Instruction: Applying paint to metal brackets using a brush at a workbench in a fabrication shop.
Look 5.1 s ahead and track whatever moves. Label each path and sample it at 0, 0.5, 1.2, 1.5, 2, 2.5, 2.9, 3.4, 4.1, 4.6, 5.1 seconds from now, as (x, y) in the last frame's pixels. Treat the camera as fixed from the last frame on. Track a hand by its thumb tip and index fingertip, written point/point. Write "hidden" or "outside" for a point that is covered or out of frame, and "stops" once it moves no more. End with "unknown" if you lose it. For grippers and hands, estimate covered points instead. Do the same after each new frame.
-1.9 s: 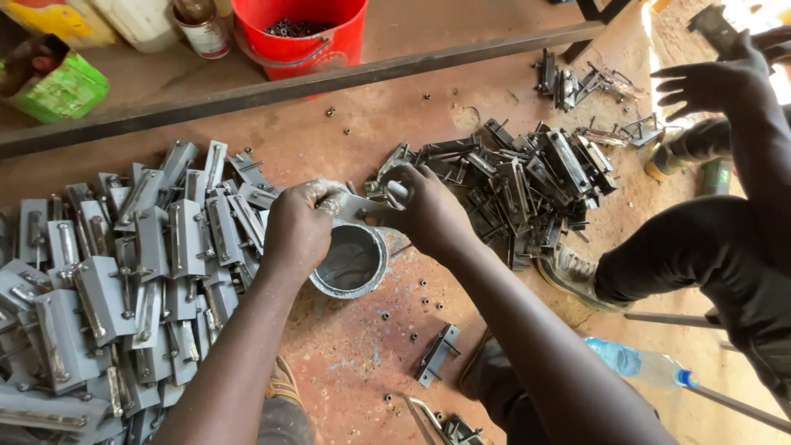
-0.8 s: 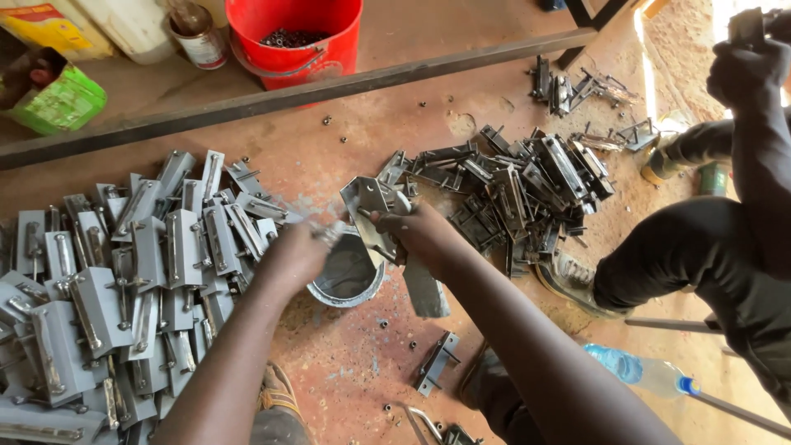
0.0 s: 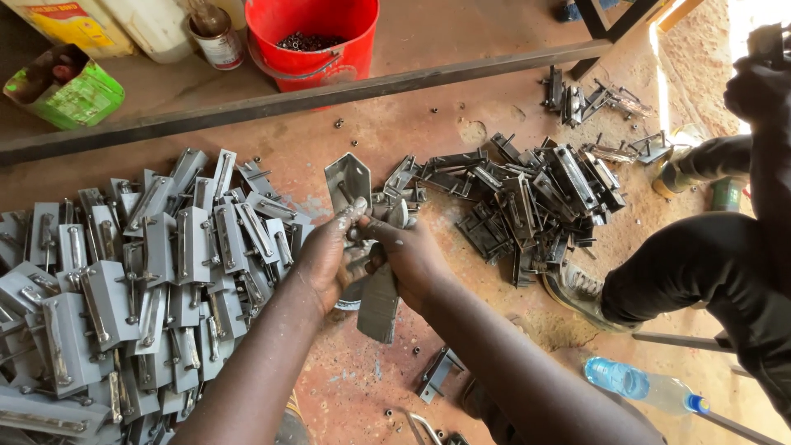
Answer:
paint-covered flat brush: (386, 278) (377, 255) (374, 216) (376, 213) (368, 218) (394, 179) (406, 186) (425, 185) (363, 212) (430, 202) (441, 272)
grey painted angle bracket: (352, 204) (305, 238) (311, 253) (308, 250) (307, 239) (286, 165) (295, 162) (273, 168) (264, 184) (275, 192) (319, 221)
left hand: (366, 198)/(368, 220) (299, 250)/(273, 241) (318, 256)/(283, 265) (315, 249)/(283, 257) (329, 244)/(277, 242) (304, 201)/(234, 141) (321, 207)/(247, 145) (296, 189)/(216, 143) (293, 209)/(217, 177) (284, 212)/(236, 186) (329, 240)/(275, 202)
right hand: (355, 218)/(358, 225) (365, 214)/(372, 249) (372, 215)/(371, 210) (379, 207)/(377, 207) (368, 211)/(371, 206) (429, 159)/(419, 179) (430, 167)/(433, 178) (445, 166)/(448, 174) (361, 205)/(372, 209) (428, 172)/(435, 199) (418, 250)/(416, 244)

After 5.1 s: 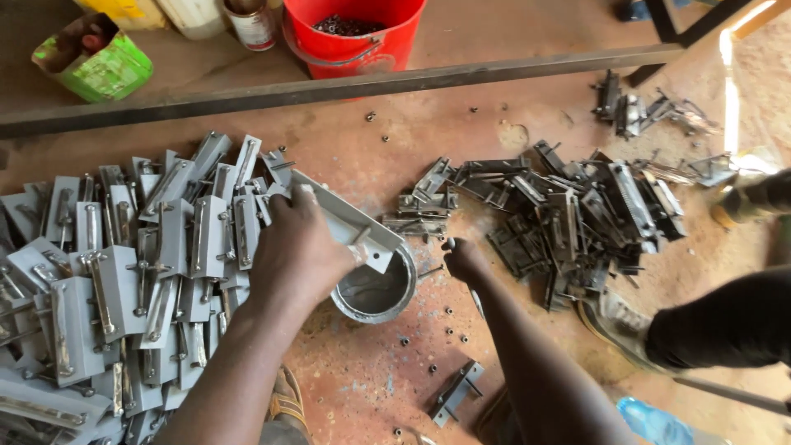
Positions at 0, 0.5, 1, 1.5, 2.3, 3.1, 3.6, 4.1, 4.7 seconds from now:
paint-covered flat brush: (467, 282) (438, 276) (443, 252) (485, 231) (486, 264) (441, 377) (533, 262) (508, 277) (475, 282)
grey painted angle bracket: (347, 224) (369, 220) (363, 176) (337, 178) (386, 189) (402, 192) (394, 184) (386, 195) (373, 211)
square metal U-bolt: hidden hidden hidden hidden hidden (438, 330) (531, 160) (472, 198) (415, 215)
dark steel bracket with bolts: (417, 227) (417, 227) (422, 227) (398, 261) (433, 226) (421, 326) stops
left hand: (356, 247)/(300, 197) (359, 218)/(355, 250) (339, 169)/(377, 216) (327, 166)/(357, 216) (370, 201)/(367, 225) (396, 199)/(388, 241) (368, 164)/(403, 224) (349, 180)/(400, 239) (341, 190)/(377, 249)
right hand: (445, 256)/(442, 250) (432, 252)/(442, 243) (435, 251)/(440, 248) (487, 233)/(493, 234) (454, 244)/(450, 223) (432, 341)/(430, 347) (519, 167)/(517, 171) (466, 195)/(449, 191) (409, 228)/(400, 211)

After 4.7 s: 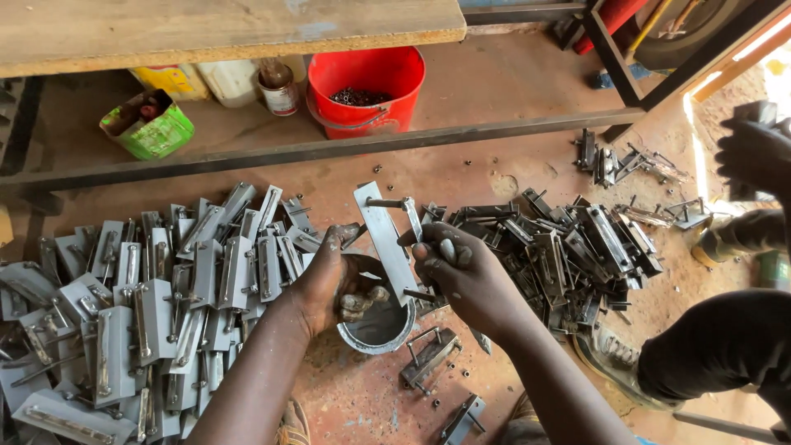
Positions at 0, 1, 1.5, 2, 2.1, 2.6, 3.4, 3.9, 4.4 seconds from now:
paint-covered flat brush: (467, 297) (462, 303) (455, 298) (389, 347) (380, 353) (268, 391) (397, 340) (470, 311) (497, 351)
grey painted angle bracket: (386, 244) (400, 252) (403, 255) (360, 343) (315, 381) outside hidden hidden hidden
square metal U-bolt: (419, 245) (401, 257) (404, 253) (360, 343) (312, 381) outside hidden hidden hidden
left hand: (362, 227)/(388, 275) (383, 226)/(408, 277) (369, 232)/(371, 253) (461, 230)/(454, 230) (461, 234)/(453, 234) outside (390, 240)/(382, 245) (420, 267)/(406, 270) (423, 271)/(410, 270)
right hand: (414, 255)/(407, 242) (384, 272)/(401, 237) (404, 278)/(408, 270) (376, 357)/(383, 336) (325, 394)/(334, 367) outside (408, 301)/(409, 297) (426, 287)/(422, 272) (450, 339)/(455, 321)

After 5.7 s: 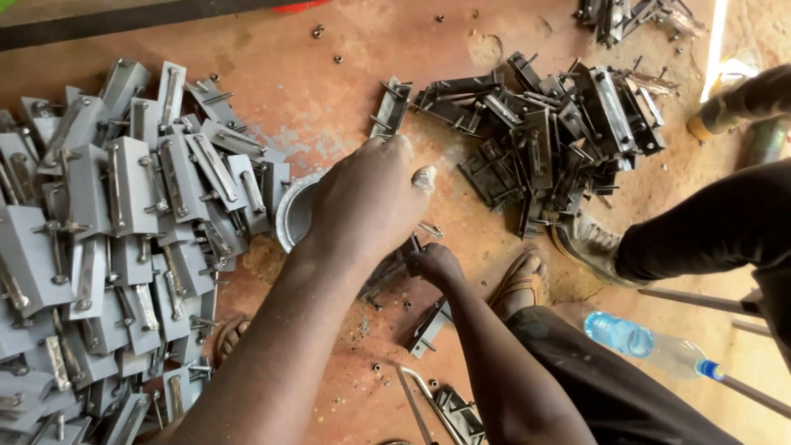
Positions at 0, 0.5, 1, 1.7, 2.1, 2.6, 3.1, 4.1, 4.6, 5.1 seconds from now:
paint-covered flat brush: (442, 297) (448, 316) (439, 288) (421, 268) (379, 250) (353, 234) (326, 216) (387, 165) (411, 73) (388, 83)
steel angle bracket with holes: (405, 256) (437, 242) (445, 207) (153, 205) outside outside outside (47, 76) hidden (221, 127)
thin dark U-bolt: (429, 230) (435, 185) stops
left hand: (419, 176)/(402, 180) (413, 188)/(396, 191) (410, 187)/(395, 183) (329, 135)/(344, 142) (249, 110)/(264, 108) (215, 99)/(242, 86) (195, 89)/(215, 76) (174, 91)/(192, 95) (265, 93)/(287, 125) (271, 91)/(292, 115)
right hand: (414, 262)/(419, 266) (429, 243)/(427, 258) (439, 219)/(431, 234) (465, 157)/(450, 162) (378, 207)/(385, 234) (330, 226)/(334, 222) (332, 222)/(327, 204) (451, 133)/(427, 145) (451, 66)/(460, 69) (425, 62)/(436, 56)

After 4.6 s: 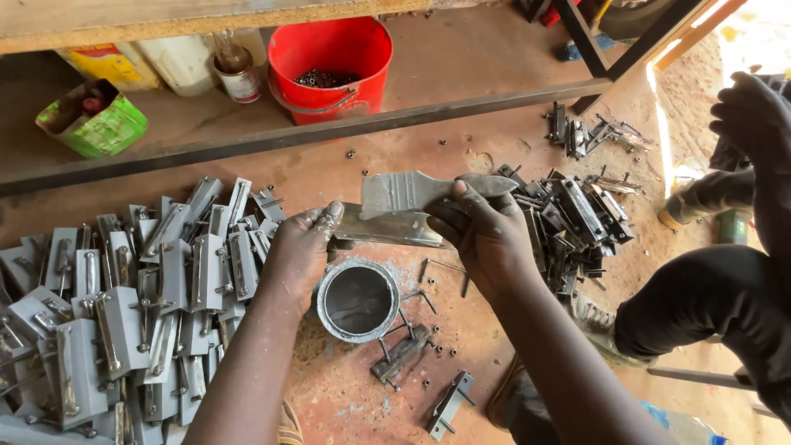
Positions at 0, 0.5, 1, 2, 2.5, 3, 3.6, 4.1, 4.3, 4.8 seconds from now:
paint-covered flat brush: (433, 192) (420, 199) (478, 184) (502, 188) (496, 186) (478, 182) (453, 188) (510, 183) (468, 201) (452, 216)
steel angle bracket with holes: (386, 226) (387, 228) (369, 214) (370, 214) (367, 213) (377, 213) (388, 216) (371, 201) (390, 208) (412, 236)
left hand: (343, 204)/(351, 222) (344, 202)/(353, 215) (319, 198)/(328, 214) (314, 196)/(321, 214) (314, 195)/(318, 213) (321, 194)/(326, 214) (334, 197)/(340, 217) (322, 196)/(327, 207) (355, 211)/(362, 219) (379, 227)/(389, 232)
right hand: (457, 188)/(463, 189) (442, 189)/(448, 184) (496, 176)/(499, 173) (522, 176)/(527, 175) (515, 173)/(520, 170) (500, 171)/(501, 168) (478, 175)/(477, 170) (528, 167)/(531, 171) (497, 175)/(496, 184) (468, 186)/(465, 197)

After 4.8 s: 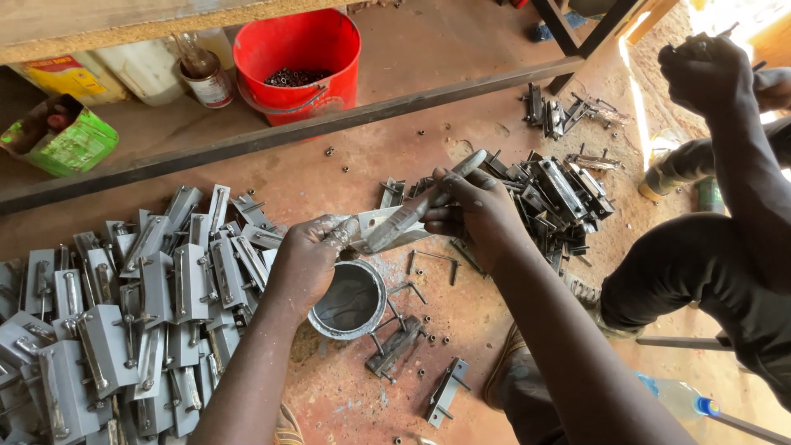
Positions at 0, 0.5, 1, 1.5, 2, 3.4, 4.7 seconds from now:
paint-covered flat brush: (423, 204) (409, 208) (406, 209) (483, 178) (495, 182) (469, 180) (489, 152)
steel angle bracket with holes: (386, 227) (388, 232) (383, 218) (380, 213) (370, 207) (357, 199) (332, 221)
left hand: (351, 221)/(363, 225) (352, 225)/(364, 234) (347, 215)/(358, 216) (328, 211)/(331, 201) (304, 209)/(309, 203) (298, 204)/(307, 201) (320, 238)/(327, 229)
right hand: (435, 172)/(435, 184) (422, 173)/(426, 188) (424, 176)/(428, 187) (494, 154)/(493, 166) (508, 156)/(507, 171) (485, 154)/(484, 162) (504, 138)/(501, 150)

